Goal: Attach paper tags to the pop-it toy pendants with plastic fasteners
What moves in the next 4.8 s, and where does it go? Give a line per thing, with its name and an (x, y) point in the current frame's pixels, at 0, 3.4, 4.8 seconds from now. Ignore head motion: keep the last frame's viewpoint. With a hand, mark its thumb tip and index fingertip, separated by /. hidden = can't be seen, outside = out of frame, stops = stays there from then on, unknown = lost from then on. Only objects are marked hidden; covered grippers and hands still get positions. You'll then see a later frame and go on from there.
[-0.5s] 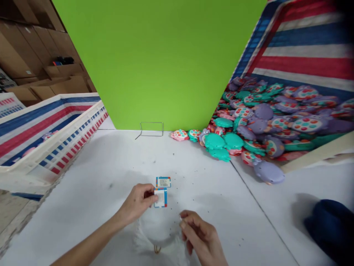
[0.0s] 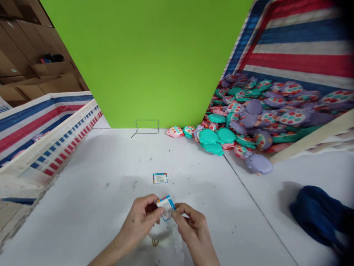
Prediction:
blue-edged paper tag: (166, 207) (276, 202) hidden
teal pop-it toy pendant: hidden (233, 172) (220, 212)
left hand: (166, 209)/(162, 216) (231, 153)/(227, 158) (275, 233)/(276, 243)
right hand: (172, 209)/(178, 223) (247, 188)/(249, 201) unknown

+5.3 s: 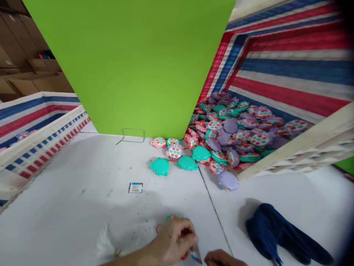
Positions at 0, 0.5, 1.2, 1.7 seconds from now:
blue-edged paper tag: (195, 255) (198, 251) (189, 245) hidden
thin plastic fastener: hidden (201, 236) (199, 236) (194, 235)
teal pop-it toy pendant: (170, 221) (177, 218) stops
left hand: (195, 240)/(194, 245) (196, 236)/(196, 243) (198, 232)/(197, 242) (191, 234)/(192, 248)

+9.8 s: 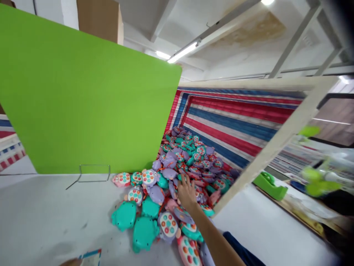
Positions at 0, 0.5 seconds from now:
right hand: (180, 190)/(178, 184) (183, 203)/(180, 195)

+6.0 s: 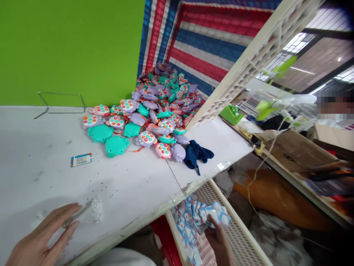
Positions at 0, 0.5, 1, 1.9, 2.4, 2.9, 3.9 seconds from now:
stack of paper tags: hidden (103, 244) (61, 242) (70, 179) stops
thin plastic fastener: hidden hidden hidden hidden (139, 179) (128, 181) (107, 187)

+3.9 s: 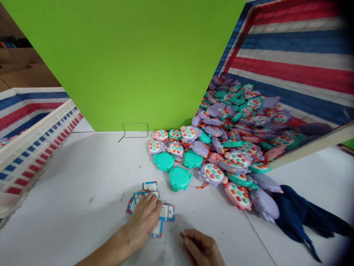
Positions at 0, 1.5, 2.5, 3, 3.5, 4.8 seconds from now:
blue-edged paper tag: (159, 210) (159, 232) (178, 254) hidden hidden hidden
thin plastic fastener: (184, 234) (166, 229) hidden hidden hidden hidden
teal pop-it toy pendant: (180, 178) (180, 178) (180, 178) (180, 178) (177, 172) (192, 184)
left hand: (156, 215)/(163, 208) (154, 238)/(158, 238) (176, 236)/(176, 247) (195, 199)/(199, 201) (199, 180)/(201, 186) (211, 199)/(202, 204)
right hand: (183, 236)/(179, 242) (163, 228)/(170, 246) unknown

